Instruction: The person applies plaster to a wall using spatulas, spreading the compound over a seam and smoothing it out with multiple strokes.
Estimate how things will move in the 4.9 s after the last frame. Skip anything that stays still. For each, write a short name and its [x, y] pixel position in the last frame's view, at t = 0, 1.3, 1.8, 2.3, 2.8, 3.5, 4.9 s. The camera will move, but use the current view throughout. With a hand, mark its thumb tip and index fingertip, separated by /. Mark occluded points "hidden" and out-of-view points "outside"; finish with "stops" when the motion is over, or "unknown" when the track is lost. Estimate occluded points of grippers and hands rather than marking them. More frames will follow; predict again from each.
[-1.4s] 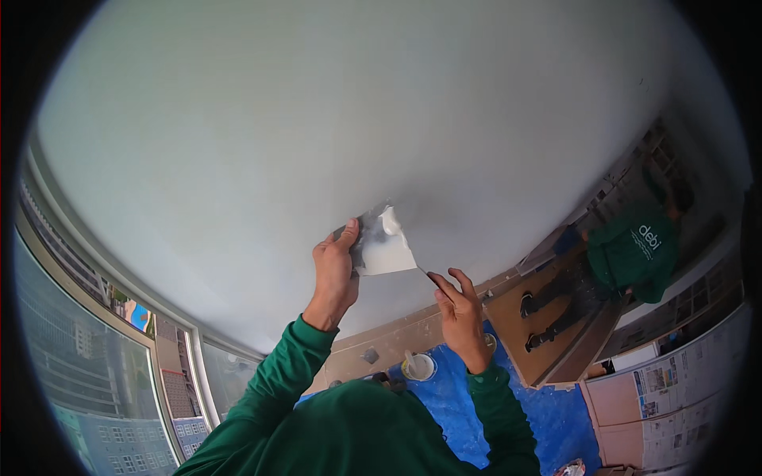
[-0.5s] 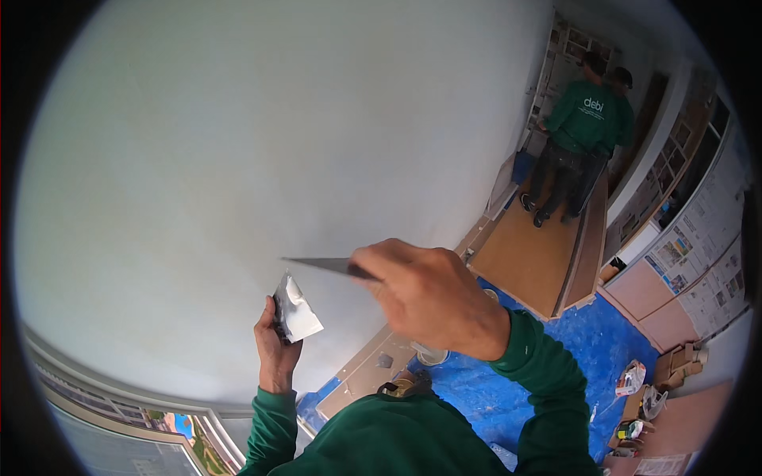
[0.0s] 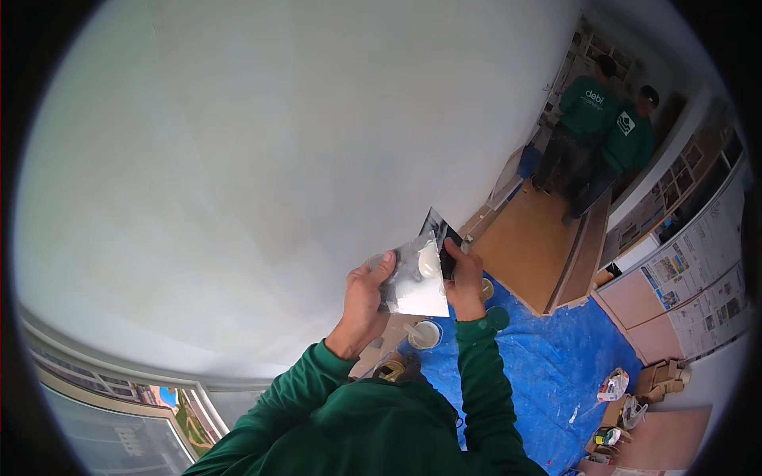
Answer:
silver metal scraper blade: [413, 280] [444, 315] [422, 330] [429, 347] [412, 330] [418, 333] [415, 341]
dark scraper with wooden grip: [443, 236] [466, 312] [469, 346] [436, 341] [439, 345] [439, 360] [440, 340]
left hand: [386, 250]/[402, 255] [433, 302]/[436, 303] [413, 327]/[416, 328] [422, 344]/[425, 347] [410, 331]/[408, 331] [415, 337]/[414, 334] [412, 337]/[412, 341]
right hand: [453, 239]/[444, 236] [470, 324]/[467, 313] [469, 348]/[467, 341] [438, 346]/[436, 340] [439, 342]/[438, 343] [442, 356]/[441, 356] [446, 337]/[443, 337]

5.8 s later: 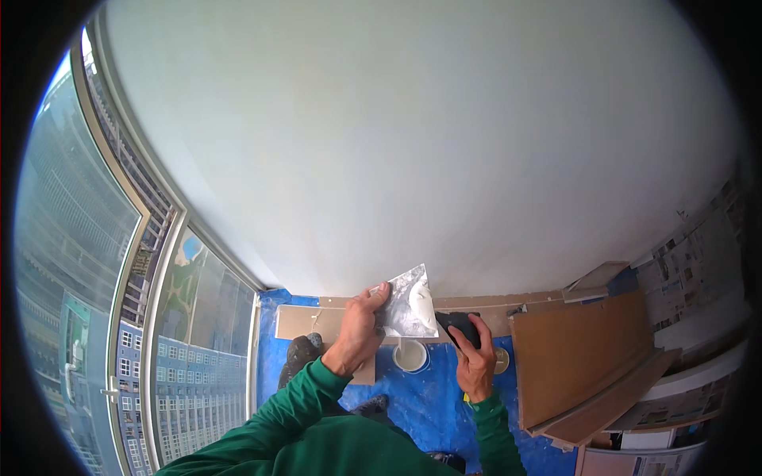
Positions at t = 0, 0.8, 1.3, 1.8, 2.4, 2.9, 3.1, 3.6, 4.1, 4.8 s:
silver metal scraper blade: [407, 305] [401, 296] [382, 298] [293, 270] [223, 229] [185, 211] [180, 211] [173, 222] [184, 206] [193, 191]
dark scraper with wooden grip: [457, 328] [465, 307] [437, 335] [364, 273] [324, 251] [302, 219] [295, 208] [297, 224] [298, 195] outside
left hand: [385, 284]/[397, 288] [380, 276]/[398, 280] [349, 276]/[363, 278] [256, 255]/[272, 255] [188, 224]/[198, 217] [159, 193]/[175, 189] [154, 193]/[167, 191] [144, 204]/[159, 200] [151, 190]/[169, 177] [168, 178]/[180, 174]
right hand: [464, 344]/[461, 325] [474, 295]/[464, 293] [444, 313]/[438, 311] [396, 295]/[356, 272] [331, 259]/[320, 244] [306, 225]/[310, 222] [298, 207]/[301, 208] [298, 220]/[304, 216] [298, 192]/[306, 190] outside

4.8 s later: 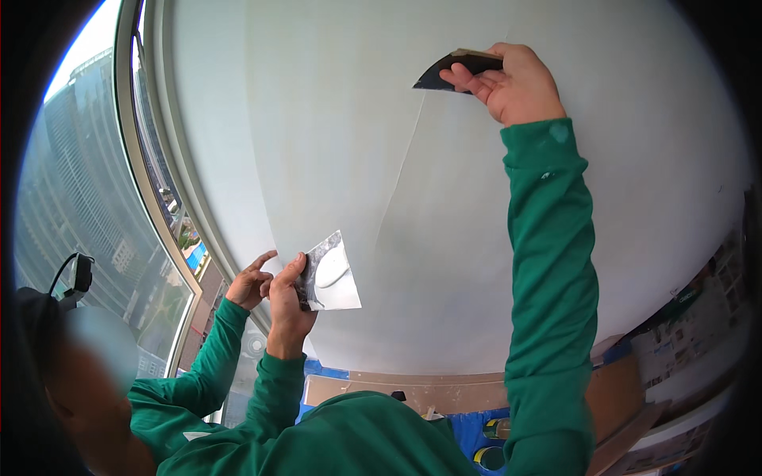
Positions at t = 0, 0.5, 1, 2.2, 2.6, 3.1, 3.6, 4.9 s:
silver metal scraper blade: [330, 275] [335, 279] [359, 279] [309, 274] [314, 263] [321, 266] [333, 267] [303, 366]
dark scraper with wooden grip: [457, 70] [447, 173] [433, 266] [388, 296] [411, 165] [411, 200] [410, 244] hidden
left hand: [300, 254]/[313, 254] [309, 259]/[324, 259] [334, 262]/[345, 264] [277, 258]/[285, 255] [285, 251]/[295, 251] [288, 251]/[300, 250] [305, 252]/[316, 252] [268, 374]/[276, 368]
right hand: [493, 53]/[488, 61] outside [455, 265]/[452, 248] [392, 293]/[391, 291] [437, 154]/[433, 158] outside [433, 250]/[429, 227] [421, 435]/[419, 422]

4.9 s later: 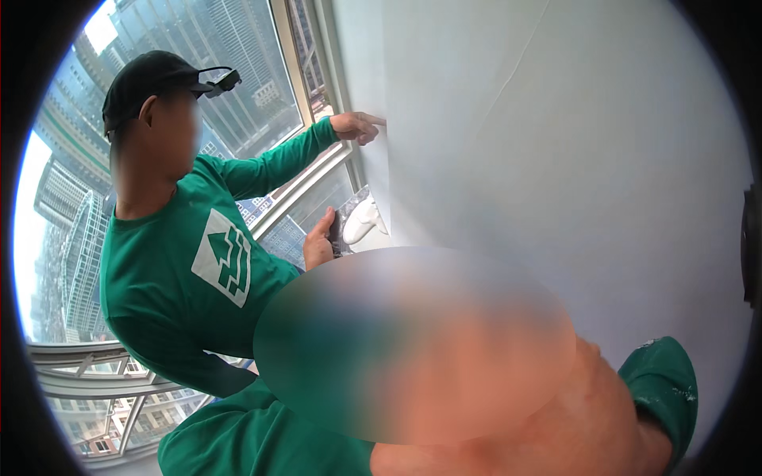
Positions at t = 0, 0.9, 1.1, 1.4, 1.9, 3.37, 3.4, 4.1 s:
silver metal scraper blade: [360, 221] [347, 228] [351, 231] [359, 226] [374, 244] [366, 230] stops
dark scraper with wooden grip: hidden [435, 152] [440, 142] [456, 147] [476, 149] [477, 171] [474, 170] [464, 145]
left hand: [316, 211]/[329, 209] [324, 212]/[332, 215] [333, 213]/[341, 217] [344, 212]/[350, 218] [364, 229]/[372, 233] [359, 215]/[364, 224] [359, 215]/[364, 224] [353, 211]/[358, 218]
right hand: [396, 388]/[411, 368] [451, 142]/[446, 147] [452, 135]/[449, 141] [464, 140]/[467, 140] [472, 136]/[492, 134] [490, 139]/[494, 133] [488, 137]/[491, 132] [471, 132]/[473, 130]

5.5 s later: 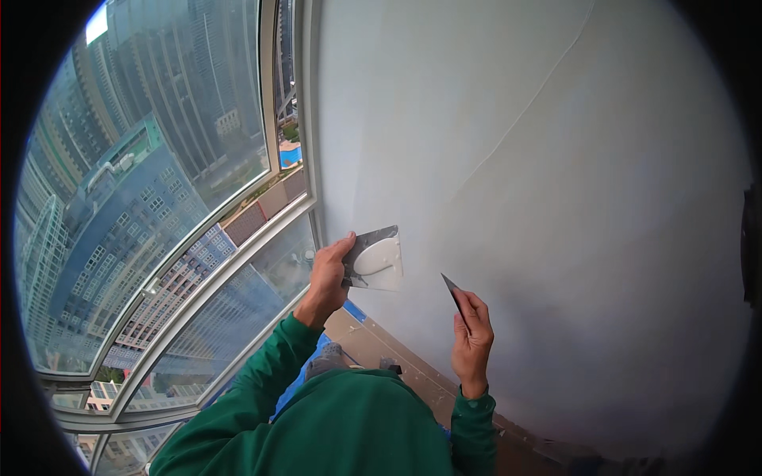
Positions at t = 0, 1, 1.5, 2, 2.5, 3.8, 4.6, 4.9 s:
silver metal scraper blade: [375, 259] [330, 214] [361, 237] [316, 251] [327, 247] [349, 224] [348, 232] [400, 215]
dark scraper with wooden grip: [457, 301] [561, 417] [494, 347] [434, 257] [423, 247] outside [523, 132] [468, 243]
left hand: [350, 233]/[364, 241] [311, 183]/[325, 183] [338, 195]/[352, 205] [294, 219]/[306, 226] [302, 212]/[317, 221] [326, 201]/[337, 215] [325, 202]/[338, 210] [368, 186]/[386, 195]
right hand: [462, 316]/[458, 295] [566, 447]/[594, 423] [505, 369]/[508, 350] [431, 264]/[434, 262] [425, 251]/[432, 248] unknown

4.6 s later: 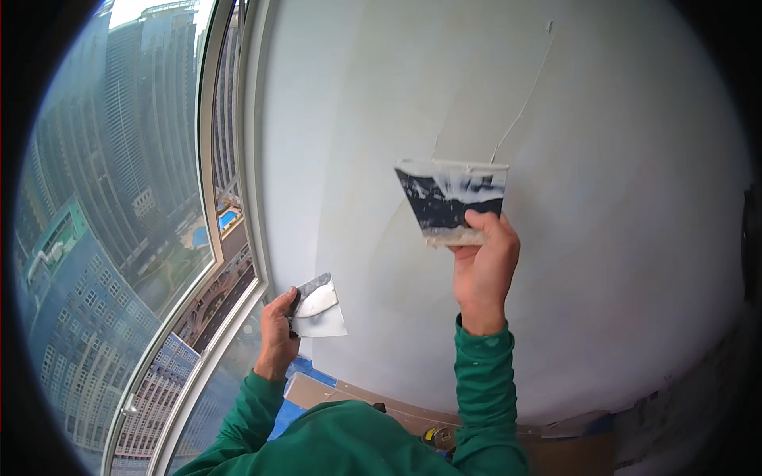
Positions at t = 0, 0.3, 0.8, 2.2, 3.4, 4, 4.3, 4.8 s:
silver metal scraper blade: [317, 308] [359, 283] [362, 300] [304, 312] [321, 306] [273, 370] [276, 379] [285, 380]
dark scraper with wooden grip: [452, 201] [425, 291] [391, 350] outside [381, 348] [372, 381] stops
left hand: [290, 287]/[303, 290] [327, 265]/[343, 269] [324, 276]/[344, 285] [277, 289]/[292, 296] [280, 291]/[306, 298] [241, 358]/[260, 362] [242, 369]/[263, 374] [252, 370]/[274, 376]
right hand: [474, 206]/[471, 184] [442, 300]/[433, 283] [402, 356]/[398, 347] outside [393, 357]/[393, 344] [375, 378]/[377, 374] stops

